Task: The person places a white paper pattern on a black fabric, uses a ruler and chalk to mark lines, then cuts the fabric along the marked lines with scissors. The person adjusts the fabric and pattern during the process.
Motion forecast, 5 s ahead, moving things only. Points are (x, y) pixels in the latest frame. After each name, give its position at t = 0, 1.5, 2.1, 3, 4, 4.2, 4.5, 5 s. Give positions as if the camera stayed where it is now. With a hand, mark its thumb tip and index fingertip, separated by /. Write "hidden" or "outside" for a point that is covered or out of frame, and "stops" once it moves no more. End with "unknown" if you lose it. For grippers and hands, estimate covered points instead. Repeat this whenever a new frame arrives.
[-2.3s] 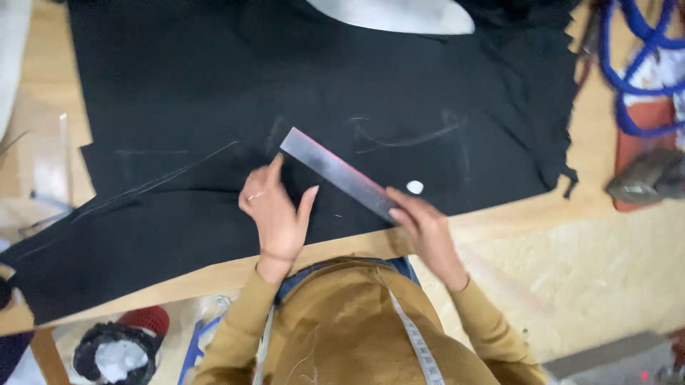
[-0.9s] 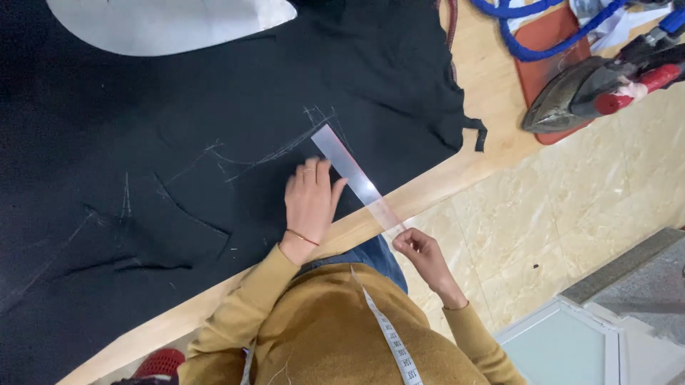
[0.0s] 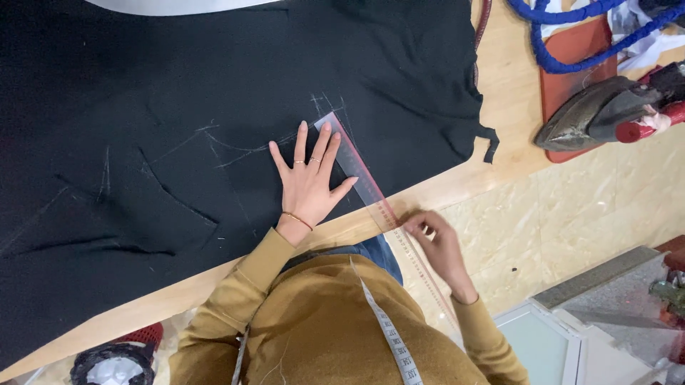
clear ruler with red edge: (386, 222) (386, 224) (372, 206) (303, 187) (283, 197) (223, 210) (285, 169) (330, 156)
white tailor's chalk: hidden hidden hidden (359, 146) (346, 200) (331, 252) (322, 261) (361, 278)
left hand: (356, 176)/(340, 133) (361, 175)/(349, 165) (358, 212)/(325, 186) (299, 186)/(303, 160) (292, 189)/(295, 151) (255, 99)/(236, 51) (298, 100)/(262, 50) (346, 192)/(332, 152)
right hand: (403, 229)/(405, 225) (362, 126)/(364, 131) (388, 268)/(391, 270) (362, 146)/(364, 137) (346, 204)/(349, 187) (329, 249)/(329, 240) (322, 258)/(325, 254) (361, 277)/(362, 277)

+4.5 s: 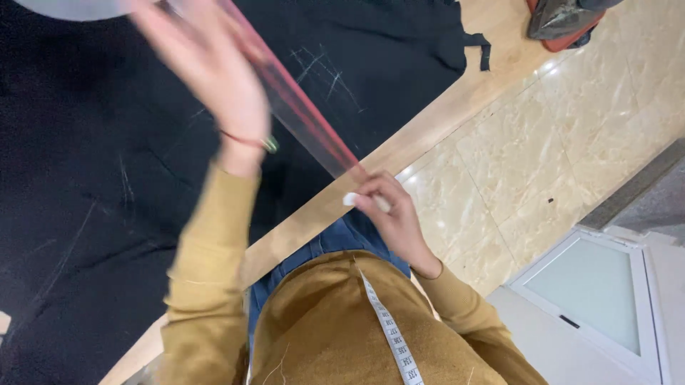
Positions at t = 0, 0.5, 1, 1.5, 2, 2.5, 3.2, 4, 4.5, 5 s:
clear ruler with red edge: (287, 98) (338, 78) (354, 96) (351, 100) (339, 99) (379, 31) outside stops
white tailor's chalk: (351, 199) (395, 222) (414, 189) (344, 96) (384, 130) (420, 160) (399, 69) (349, 108) (345, 66) (342, 96)
left hand: (280, 41)/outside (355, 136)/(329, 99) (356, 143)/(329, 107) (351, 146)/(331, 108) (353, 146)/(334, 108) (347, 151)/(320, 111) (354, 158)/(336, 121) (363, 151)/(354, 120) stops
right hand: (350, 197)/(352, 193) (395, 222)/(396, 222) (408, 188)/(410, 187) (345, 97)/(343, 89) (420, 190)/(411, 183) (424, 157)/(424, 159) (406, 64)/(408, 51) (354, 117)/(353, 117) (348, 73)/(348, 73) (349, 101)/(347, 105)

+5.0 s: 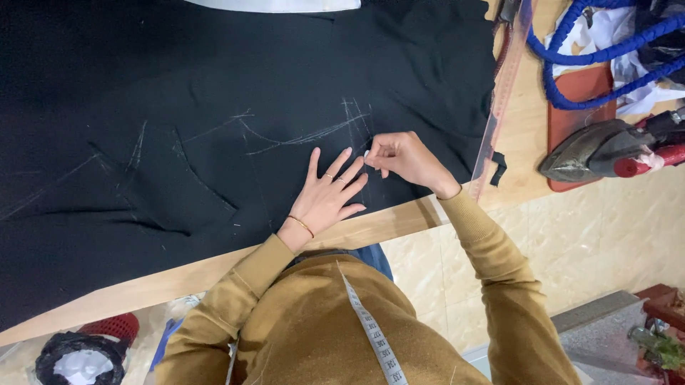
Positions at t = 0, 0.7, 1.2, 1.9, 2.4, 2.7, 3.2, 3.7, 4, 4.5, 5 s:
white tailor's chalk: (367, 155) (376, 134) (375, 144) (378, 164) (369, 156) (378, 168) (369, 147) (403, 168) (359, 186) (247, 239) (137, 326)
cut black fabric garment piece: (96, 221) (96, 221) (96, 221) (96, 221) (96, 221) (96, 221) (96, 221) (96, 221) (96, 221) (88, 239) (67, 261)
left hand: (368, 206)/(368, 174) (368, 202)/(366, 168) (361, 178)/(366, 144) (359, 170)/(365, 146) (356, 174)/(364, 155) (356, 175)/(364, 153) (361, 168)/(364, 146) (244, 211)/(228, 176) (156, 256)/(116, 233) (131, 250)/(107, 244) (81, 294)/(77, 302)
right hand: (372, 162)/(369, 165) (377, 139)/(376, 136) (376, 144)/(377, 139) (383, 163)/(377, 158) (373, 157)/(368, 154) (384, 170)/(379, 164) (372, 146)/(374, 142) (410, 173)/(418, 163) (360, 189)/(360, 173) (238, 245)/(239, 245) (119, 333)/(119, 329)

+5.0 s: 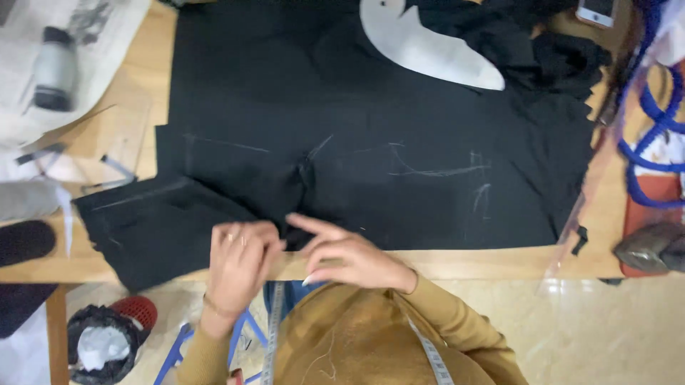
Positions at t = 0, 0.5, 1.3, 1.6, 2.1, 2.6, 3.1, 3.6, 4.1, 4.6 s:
clear ruler with red edge: (599, 163) (599, 163) (599, 163) (599, 163) (599, 163) (599, 163) (661, 160) (628, 217) stops
white tailor's chalk: (308, 281) (494, 295) (422, 165) (404, 132) (539, 178) (514, 212) stops
cut black fabric garment piece: (241, 219) (403, 259) (354, 63) (338, 1) stops
large tailor's scissors: (612, 107) (612, 107) (612, 107) (612, 107) (612, 107) (612, 107) (612, 107) (612, 107) (612, 107) (625, 125)
left hand: (280, 241)/(271, 248) (359, 181)/(362, 148) (277, 118)/(263, 78) (305, 146)/(295, 109) (244, 154)/(212, 122) (403, 234)/(402, 199) (399, 241)/(387, 206) (391, 242)/(371, 212) (395, 246)/(378, 217) (394, 249)/(376, 221)
right hand: (309, 278)/(308, 276) (411, 271)/(402, 252) unknown

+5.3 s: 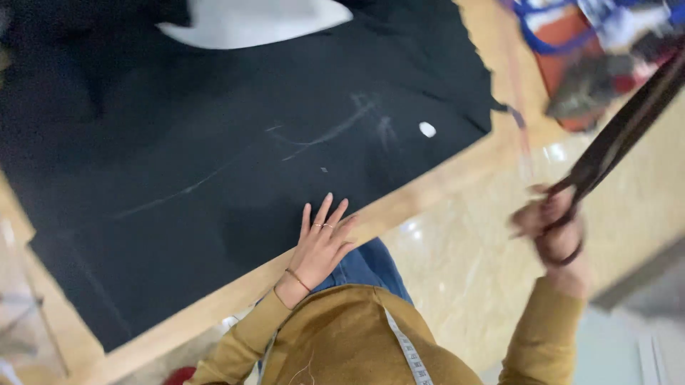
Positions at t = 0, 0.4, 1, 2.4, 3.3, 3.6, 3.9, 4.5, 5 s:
large tailor's scissors: (599, 160) (465, 262) (443, 226) (422, 211) (408, 200) (400, 190) (393, 185) (382, 174) (380, 171)
large black fabric sheet: (252, 139) (252, 139) (252, 139) (273, 144) (268, 137) (265, 135) (267, 129) (273, 119) (275, 121)
left hand: (354, 244)/(358, 217) (388, 218)/(395, 205) (386, 194)/(396, 180) (377, 194)/(397, 182) (338, 185)/(373, 181) (324, 176)/(361, 174) (315, 161)/(354, 161) (309, 146)/(348, 150) (307, 149)/(347, 152)
right hand: (558, 198)/(550, 195) (494, 269)/(443, 285) (458, 246)/(427, 230) (428, 224)/(411, 228) (415, 209)/(398, 228) (403, 200)/(385, 219) (393, 200)/(384, 222) (379, 183)/(365, 209) (378, 180)/(361, 204)

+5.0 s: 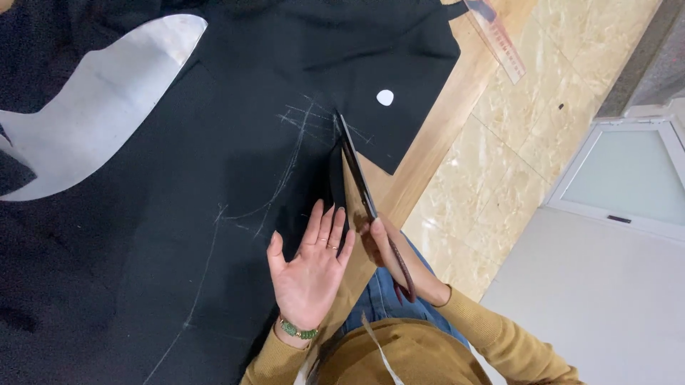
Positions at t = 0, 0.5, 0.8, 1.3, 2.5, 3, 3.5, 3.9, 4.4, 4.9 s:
large tailor's scissors: (369, 207) (368, 207) (366, 206) (419, 190) (354, 245) (364, 212) (453, 123) (455, 137) (442, 141) (434, 145)
large black fabric sheet: (219, 209) (218, 209) (218, 210) (229, 228) (229, 228) (229, 228) (229, 228) (249, 226) (246, 220) (248, 218)
left hand: (276, 232)/(319, 202) (275, 234)/(318, 203) (274, 234)/(317, 203) (335, 238)/(365, 206) (342, 248)/(354, 211) (383, 198)/(385, 170) (387, 154)/(368, 147) (362, 154)/(356, 155) (359, 158)/(358, 158) (358, 160)/(357, 158)
right hand: (373, 219)/(366, 242) (369, 217)/(368, 243) (365, 214)/(365, 241) (421, 209)/(417, 208) outside (446, 197)/(377, 167) (486, 133)/(441, 123) (499, 132)/(447, 141) (474, 149)/(426, 142) (457, 154)/(413, 142)

